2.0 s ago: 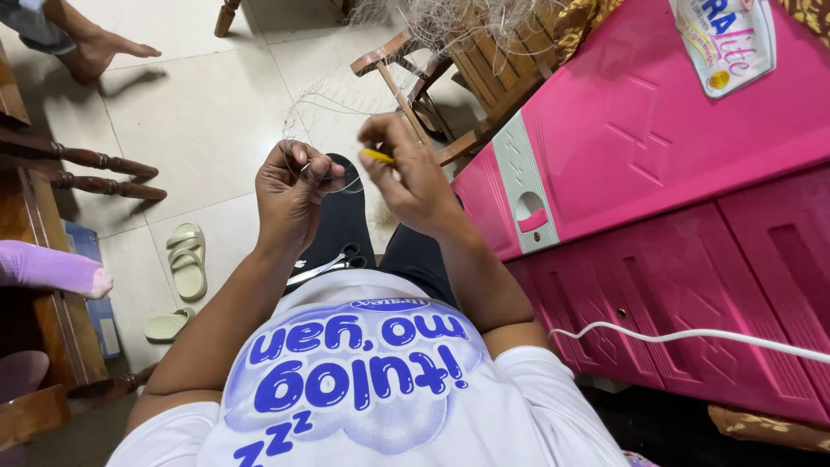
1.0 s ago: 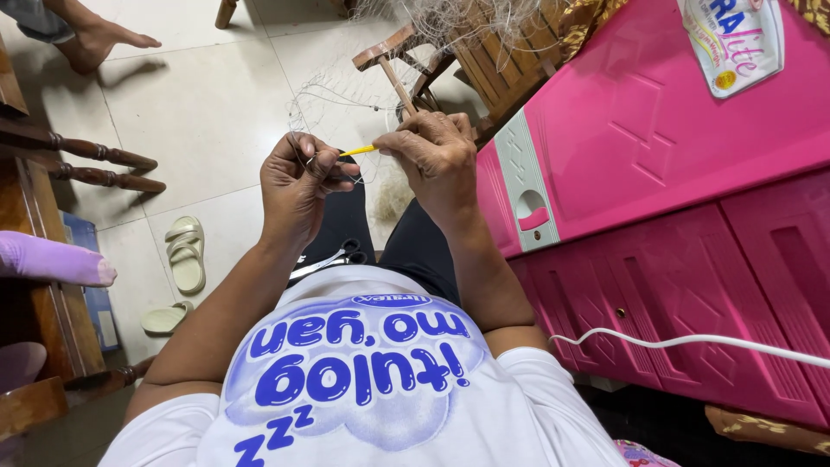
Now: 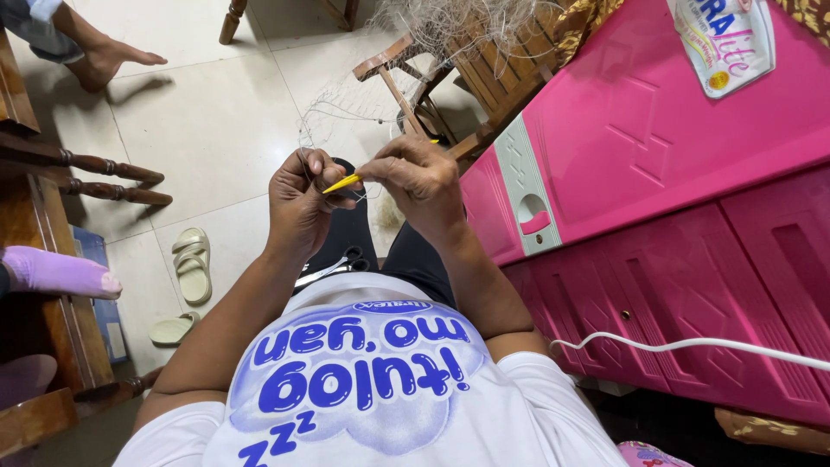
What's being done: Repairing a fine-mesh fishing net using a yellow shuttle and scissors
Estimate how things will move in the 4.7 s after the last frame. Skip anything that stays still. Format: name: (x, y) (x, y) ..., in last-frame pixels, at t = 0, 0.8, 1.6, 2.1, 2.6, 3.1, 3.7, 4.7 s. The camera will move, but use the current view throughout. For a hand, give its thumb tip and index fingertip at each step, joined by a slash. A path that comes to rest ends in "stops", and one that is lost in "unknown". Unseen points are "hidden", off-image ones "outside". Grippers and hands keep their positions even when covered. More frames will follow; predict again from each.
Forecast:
yellow netting shuttle: (348, 182) (355, 212) (379, 188) (465, 195) (438, 182) (432, 197) (446, 185) (403, 158)
fine-mesh fishing net: (341, 109) (334, 118) (316, 107) (312, 108) (306, 102) (320, 104) (336, 108) (354, 124)
left hand: (333, 169)/(318, 173) (327, 171)/(313, 186) (310, 165)/(296, 177) (306, 163)/(292, 175) (296, 159)/(284, 168) (291, 153)/(295, 131) (303, 146)/(316, 157) (349, 194)/(336, 190)
right hand: (369, 167)/(360, 177) (360, 222)/(355, 220) (392, 183)/(385, 181) (464, 198)/(456, 185) (424, 188)/(421, 145) (416, 189)/(405, 191) (419, 174)/(412, 181) (366, 152)/(353, 149)

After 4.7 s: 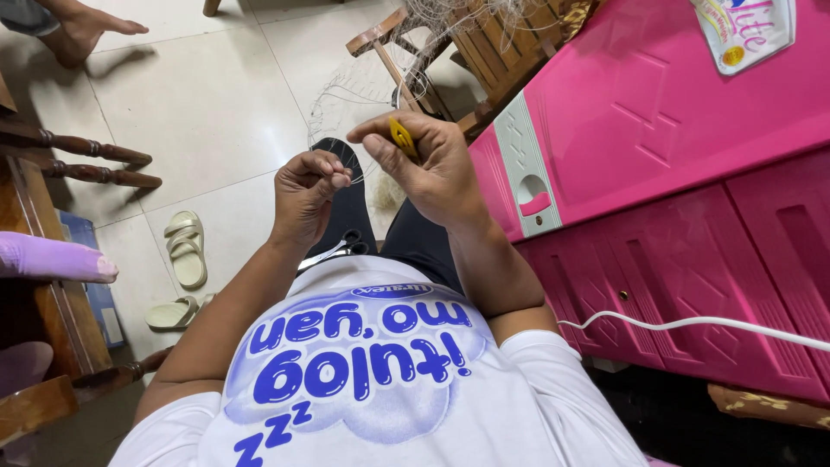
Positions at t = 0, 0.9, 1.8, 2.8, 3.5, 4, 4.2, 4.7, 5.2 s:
yellow netting shuttle: (402, 137) (392, 133) (355, 170) (368, 227) (415, 207) (431, 189) (380, 237) (369, 173) (354, 169)
fine-mesh fishing net: (348, 101) (344, 96) (356, 96) (316, 79) (313, 87) (324, 91) (330, 94) (330, 92) (344, 95)
left hand: (344, 176)/(330, 172) (338, 165)/(332, 161) (353, 171)/(342, 166) (313, 140)/(304, 142) (297, 156)/(297, 150) (299, 155)/(313, 159) (337, 176)/(313, 171) (308, 159)/(311, 161) (315, 172)/(325, 168)
right hand: (363, 132)/(349, 129) (398, 145)/(361, 111) (349, 178)/(355, 168) (347, 213)/(326, 201) (366, 182)/(351, 173) (381, 166)/(368, 172) (336, 240)/(317, 230) (374, 179)/(358, 169) (359, 170)/(354, 165)

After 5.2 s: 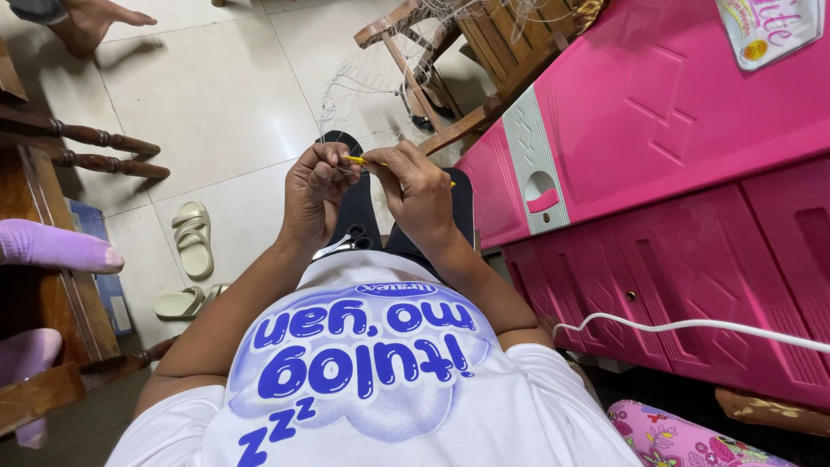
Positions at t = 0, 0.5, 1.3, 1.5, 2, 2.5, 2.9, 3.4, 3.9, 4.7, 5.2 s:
yellow netting shuttle: (363, 162) (363, 168) (363, 175) (364, 175) (368, 241) (405, 213) (436, 189) (320, 257) (321, 249) (397, 164) (389, 163)
fine-mesh fishing net: (354, 87) (365, 87) (368, 90) (369, 90) (357, 86) (369, 78) (360, 84) (385, 105) (395, 106) (371, 81) (382, 88)
left hand: (324, 165)/(335, 161) (313, 150)/(342, 160) (319, 155)/(342, 166) (314, 156)/(345, 168) (344, 167)/(333, 158) (331, 128)/(340, 134) (338, 152)/(353, 171) (371, 187)/(365, 190) (376, 192)/(373, 193) (352, 144)/(355, 148) (360, 147)/(364, 150)
right hand: (369, 163)/(364, 158) (368, 169)/(363, 165) (369, 175)/(366, 171) (368, 174)/(368, 169) (368, 247)/(356, 232) (375, 262)/(342, 250) (434, 205)/(430, 163) (358, 256)/(318, 246) (358, 253)/(320, 237) (412, 171)/(403, 157) (400, 165)/(393, 158)

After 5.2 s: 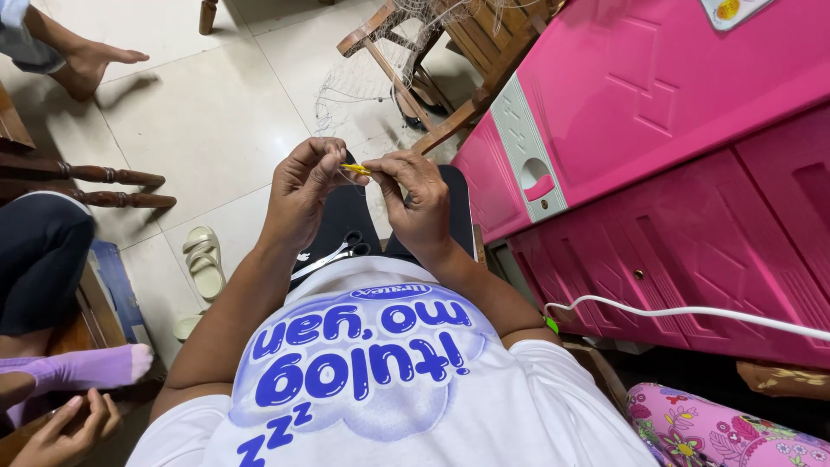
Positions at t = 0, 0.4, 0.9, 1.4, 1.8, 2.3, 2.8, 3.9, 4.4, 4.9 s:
yellow netting shuttle: (362, 170) (359, 172) (373, 174) (362, 229) (400, 226) (385, 241) (391, 248) (405, 197) stops
fine-mesh fishing net: (349, 96) (356, 100) (367, 102) (347, 97) (349, 100) (340, 102) (331, 103) (310, 86) (340, 83) (293, 84)
left hand: (334, 157)/(339, 160) (341, 158)/(348, 160) (355, 170)/(359, 177) (333, 159)/(340, 166) (341, 169)/(345, 172) (337, 169)/(342, 170) (328, 170)/(332, 172) (309, 136)/(310, 141) (305, 118)/(331, 104) (289, 122)/(293, 129)
right hand: (373, 170)/(365, 165) (378, 169)/(367, 165) (357, 195)/(348, 191) (377, 240)/(365, 230) (370, 192)/(364, 175) (355, 209)/(345, 206) (350, 222)/(341, 224) (363, 189)/(360, 186) (367, 178)/(363, 177) (365, 182)/(357, 181)

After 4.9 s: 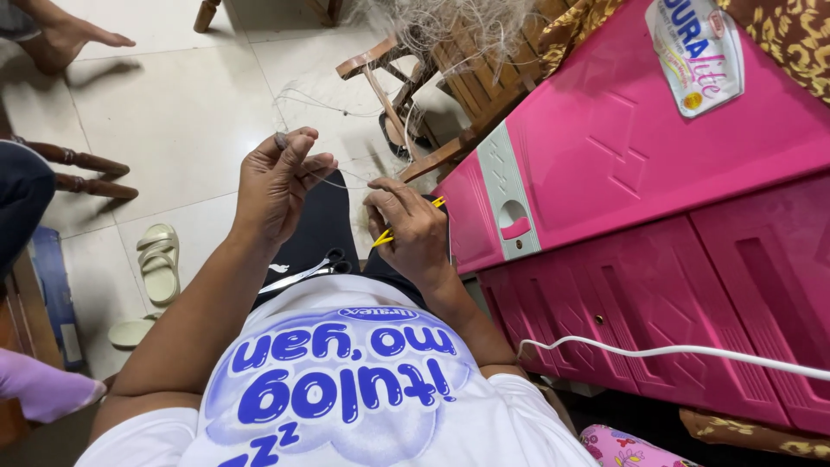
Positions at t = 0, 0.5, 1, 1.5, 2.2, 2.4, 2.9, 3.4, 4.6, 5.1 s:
yellow netting shuttle: (407, 222) (393, 231) (384, 236) (411, 221) (397, 150) (394, 135) (357, 122) (374, 102) (364, 101) (380, 103)
fine-mesh fishing net: (316, 104) (310, 100) (300, 105) (301, 110) (296, 104) (297, 106) (298, 106) (296, 100) (282, 101) (282, 99)
left hand: (306, 138)/(308, 145) (283, 151)/(290, 153) (278, 157)/(275, 155) (283, 166)/(279, 162) (281, 166)/(279, 163) (284, 168)/(281, 166) (278, 169)/(279, 162) (278, 165)/(273, 158) stops
right hand: (373, 205)/(367, 204) (356, 211)/(349, 214) (352, 210)/(345, 213) (369, 196)/(366, 195) (382, 146)/(359, 149) (373, 134)/(354, 140) (343, 126)/(325, 139) (344, 115)/(340, 121) (341, 120)/(325, 120) (359, 119)/(342, 122)

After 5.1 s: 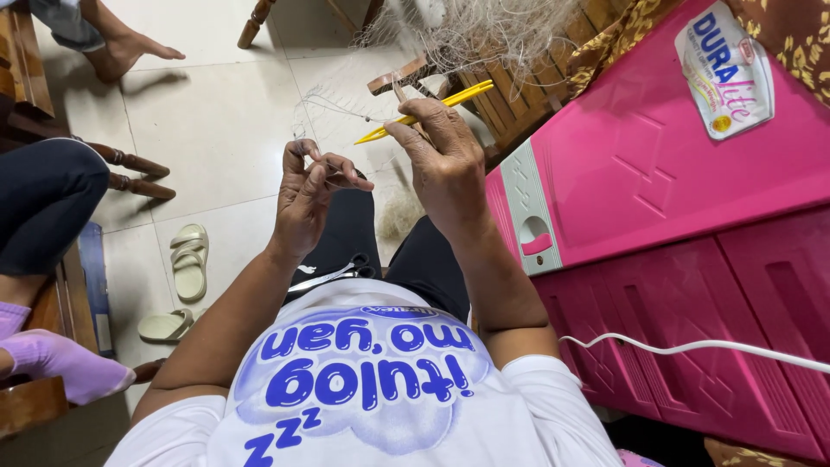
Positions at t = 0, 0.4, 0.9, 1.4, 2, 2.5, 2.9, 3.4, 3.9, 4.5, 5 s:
yellow netting shuttle: (424, 112) (404, 124) (376, 144) (402, 140) (374, 153) (268, 258) (244, 307) (248, 299) (338, 287) (452, 257) (423, 178)
fine-mesh fishing net: (331, 106) (341, 110) (344, 110) (339, 111) (341, 114) (353, 119) (364, 118) (363, 118) (349, 113) (344, 116) (353, 125)
left hand: (317, 168)/(318, 158) (324, 174)/(320, 165) (331, 189)/(315, 173) (323, 185)/(308, 165) (336, 195)/(316, 173) (348, 193)/(326, 181) (331, 178)/(334, 176) (357, 180)/(331, 177) (344, 164)/(318, 172) (344, 164)/(318, 175) (352, 180)/(333, 185)
right hand: (404, 126)/(388, 128) (385, 137)/(372, 140) (334, 172)/(338, 159) (376, 145)/(371, 137) (350, 168)/(335, 163) (245, 289)/(245, 288) (229, 341)/(220, 343) (233, 335)/(212, 340) (344, 338)/(335, 343) (426, 295)/(439, 305) (393, 176)/(385, 174)

